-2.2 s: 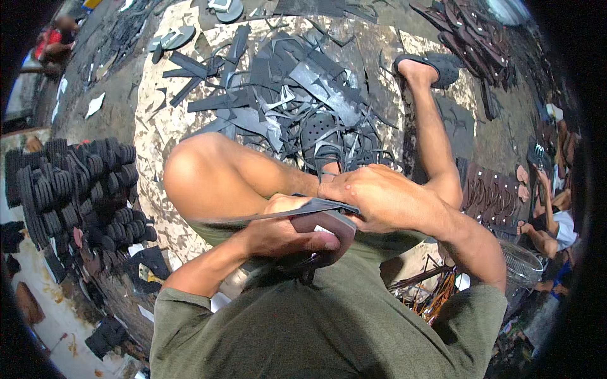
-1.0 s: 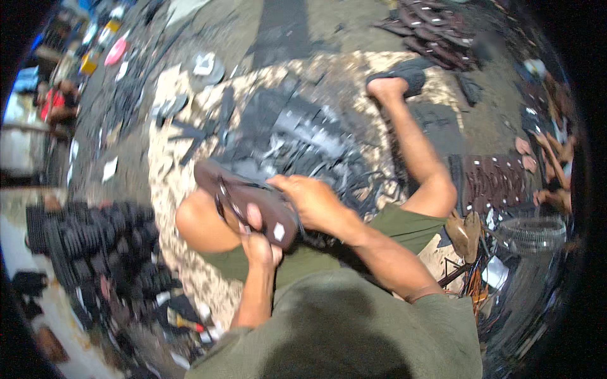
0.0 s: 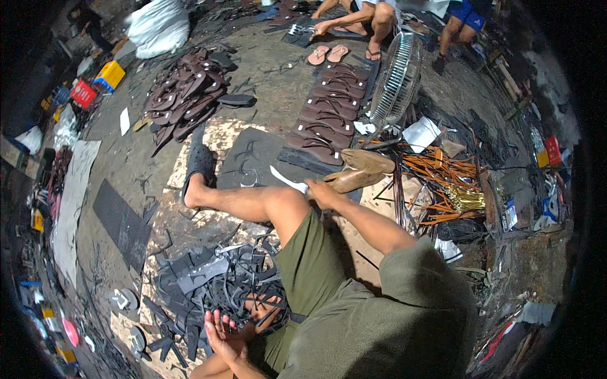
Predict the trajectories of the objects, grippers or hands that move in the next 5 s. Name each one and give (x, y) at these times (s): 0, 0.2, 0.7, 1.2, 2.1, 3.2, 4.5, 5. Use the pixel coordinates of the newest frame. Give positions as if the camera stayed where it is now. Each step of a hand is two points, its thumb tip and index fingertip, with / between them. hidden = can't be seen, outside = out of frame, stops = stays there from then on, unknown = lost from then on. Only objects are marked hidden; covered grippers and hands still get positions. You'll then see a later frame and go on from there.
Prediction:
rubber sheet with brown flip-flops: (329, 112) (329, 112) (355, 104) (255, 56) (171, 276) (163, 245) (153, 238) (177, 232)
left hand: (204, 324)/(207, 313) (203, 317)/(207, 307) (213, 316)/(219, 307) (201, 321)/(205, 311) (213, 322)/(215, 312) (189, 275)/(175, 266) (152, 249)/(146, 249) (138, 346)/(140, 321)
right hand: (307, 195)/(307, 176) (328, 160)/(335, 160) (355, 140)/(360, 143) (273, 37)/(276, 51) (262, 309)/(216, 281) (214, 271)/(195, 259) (200, 216)/(199, 235) (186, 195)/(193, 179)

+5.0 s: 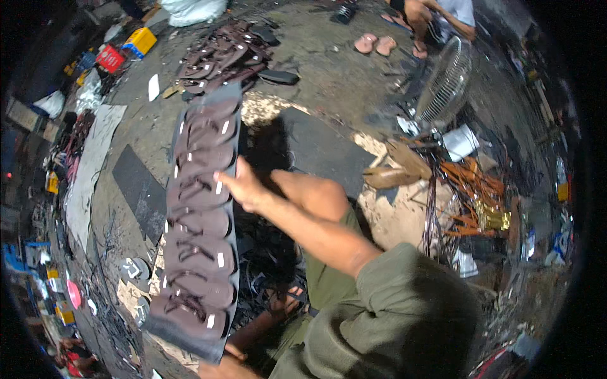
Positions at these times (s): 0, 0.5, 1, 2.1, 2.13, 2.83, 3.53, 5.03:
long knife with wooden handle: hidden hidden hidden (277, 280) (276, 279) (205, 263) (307, 261) (186, 277)
rubber sheet with brown flip-flops: (201, 213) (273, 171) (272, 167) (264, 199) (264, 201) (266, 188) (260, 200) (261, 210)
brown flip-flop: hidden hidden hidden (238, 241) (238, 242) (241, 238) (236, 251) (229, 325)
brown flip-flop: hidden hidden hidden (251, 220) (251, 221) (254, 215) (244, 220) (259, 247)
brown flip-flop: hidden hidden hidden (263, 196) (263, 197) (261, 191) (258, 193) (266, 217)
dark rubber offcut strip: hidden hidden hidden (220, 267) (220, 268) (176, 313) hidden hidden
left hand: (150, 330)/(153, 304) (229, 270)/(229, 266) (224, 273)/(234, 274) (245, 277)/(263, 288) (245, 277)/(263, 289) (194, 319)/(209, 307) (222, 242)/(230, 242) (225, 336)/(225, 319)
right hand: (214, 175)/(223, 158) (355, 178)/(360, 170) (330, 231)/(331, 214) (288, 294)/(290, 283) (284, 292)/(286, 281) (208, 269)/(216, 268) (322, 277)/(320, 263) (202, 303)/(208, 299)

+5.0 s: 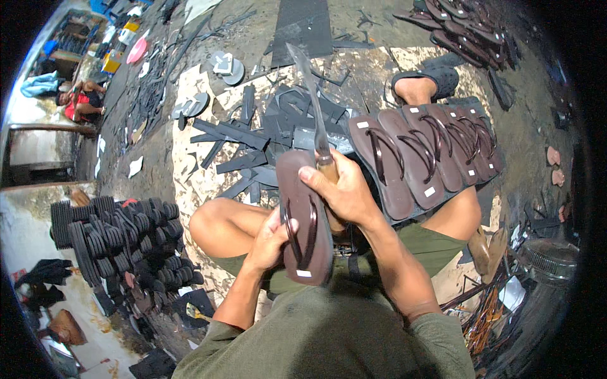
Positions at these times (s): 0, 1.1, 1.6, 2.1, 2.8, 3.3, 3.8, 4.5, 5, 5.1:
long knife with wooden handle: (318, 128) (371, 149) (340, 210) (295, 204) (251, 195) (276, 143) (315, 251) (264, 232) (258, 267) (262, 263)
brown flip-flop: (303, 216) (291, 241) (253, 195) (255, 209) (251, 212) (269, 220) (264, 274) (265, 276) (288, 281) (288, 283)
left hand: (278, 216)/(290, 198) (272, 216)/(289, 193) (259, 185)/(277, 168) (267, 214)/(278, 193) (264, 225)/(280, 213) (270, 238)/(277, 214) (239, 229)/(258, 226) (268, 256)/(276, 240) (303, 289)/(305, 262) (304, 280)/(310, 262)
right hand: (307, 169)/(308, 168) (337, 169)/(338, 164) (345, 223)/(347, 205) (321, 232)/(319, 212) (284, 211)/(278, 191) (267, 195)/(278, 179) (327, 262)/(320, 249) (318, 244)/(305, 227) (327, 250)/(298, 235) (327, 250)/(300, 233)

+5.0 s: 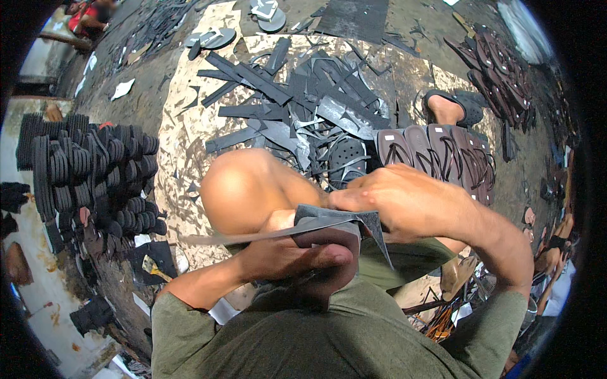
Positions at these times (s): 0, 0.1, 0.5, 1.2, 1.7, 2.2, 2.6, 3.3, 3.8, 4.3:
long knife with wooden handle: (280, 232) (283, 229) (419, 123) (340, 187) (394, 143) (442, 223) (404, 239) (393, 179) (375, 122) (325, 226)
rubber sheet with brown flip-flops: (438, 154) (438, 154) (438, 154) (438, 154) (438, 154) (443, 169) (444, 170) (445, 166) stops
brown flip-flop: (325, 256) (325, 258) (306, 157) (289, 169) (338, 149) hidden hidden hidden hidden hidden
brown flip-flop: (394, 152) (394, 152) (394, 152) (394, 152) (394, 152) (393, 164) (389, 161) (381, 162) (350, 181) (302, 233)
brown flip-flop: (418, 150) (418, 150) (418, 150) (418, 150) (418, 150) (418, 169) (426, 163) (416, 163) stops
left hand: (344, 267)/(341, 237) (348, 256)/(347, 237) (232, 209)/(297, 158) (282, 175)/(307, 156) (330, 161)/(342, 155) (405, 181)/(387, 171) (397, 162)/(392, 169) (381, 161)/(375, 167) (327, 179)/(325, 160) (274, 177)/(289, 179)
right hand: (366, 227)/(340, 205) (365, 228)/(337, 203) (395, 194)/(403, 160) (360, 215)/(362, 192) (385, 165)/(373, 176) (443, 211)/(444, 200) (399, 255)/(406, 248) (378, 155)/(384, 147) (356, 157)/(352, 154) (335, 244)/(338, 228)

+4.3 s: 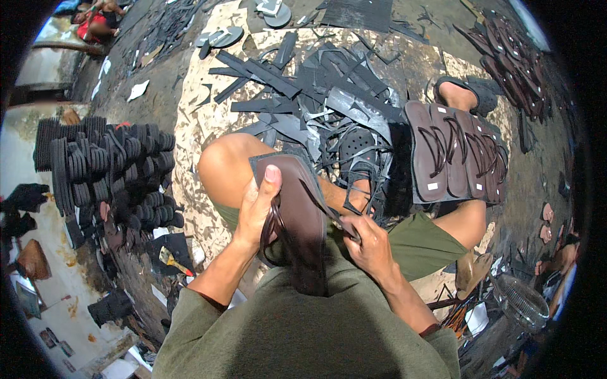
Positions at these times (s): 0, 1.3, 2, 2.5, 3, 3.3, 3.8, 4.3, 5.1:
long knife with wooden handle: (332, 216) (280, 209) (359, 199) (312, 168) (339, 131) (341, 140) (301, 140) (329, 64) (297, 178)
brown flip-flop: (296, 220) (324, 246) (285, 155) (278, 161) (310, 154) (306, 154) (289, 172) (300, 187) (275, 243)
thin gray rubber trimming: hidden (372, 210) (362, 213) (348, 206) (374, 243) hidden hidden hidden hidden
left hand: (273, 166)/(291, 168) (343, 235)/(350, 221) (294, 162)/(303, 147) (289, 184)/(297, 167) (296, 180)/(301, 154) (309, 151)/(315, 135) (292, 154)/(304, 148) (310, 184)/(313, 159) (294, 195)/(307, 187)
right hand: (343, 235)/(345, 218) (363, 207)/(340, 184) (368, 218)/(369, 197) (326, 191)/(325, 171) (330, 189)/(334, 176) (334, 194)/(343, 171) (330, 169)/(329, 147) (313, 95)/(317, 95) (347, 199)/(336, 176)

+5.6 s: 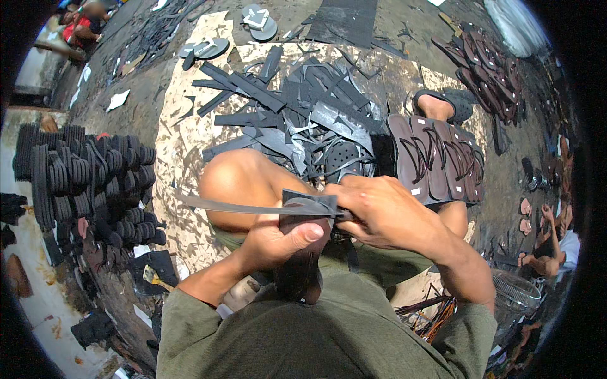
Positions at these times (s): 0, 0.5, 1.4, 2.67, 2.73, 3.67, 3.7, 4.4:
long knife with wooden handle: (270, 209) (295, 226) (352, 147) hidden hidden (369, 126) (370, 123) (288, 187)
brown flip-flop: (302, 251) (327, 255) (274, 149) hidden hidden hidden hidden hidden
brown flip-flop: (409, 156) (409, 156) (409, 156) (412, 169) (409, 168) (369, 184) (372, 189) (320, 242)
left hand: (314, 232)/(320, 218) (351, 252)/(352, 232) (303, 171)/(309, 167) (394, 143)/(385, 147) (390, 144)/(382, 147) (326, 177)/(326, 172) (321, 174)/(326, 172) (316, 211)/(314, 203)
right hand: (341, 222)/(332, 202) (373, 223)/(348, 205) (329, 177)/(327, 172) (394, 216)/(398, 216) (390, 213)/(392, 212) (354, 138)/(344, 139) (353, 147)/(345, 144) (332, 204)/(336, 185)

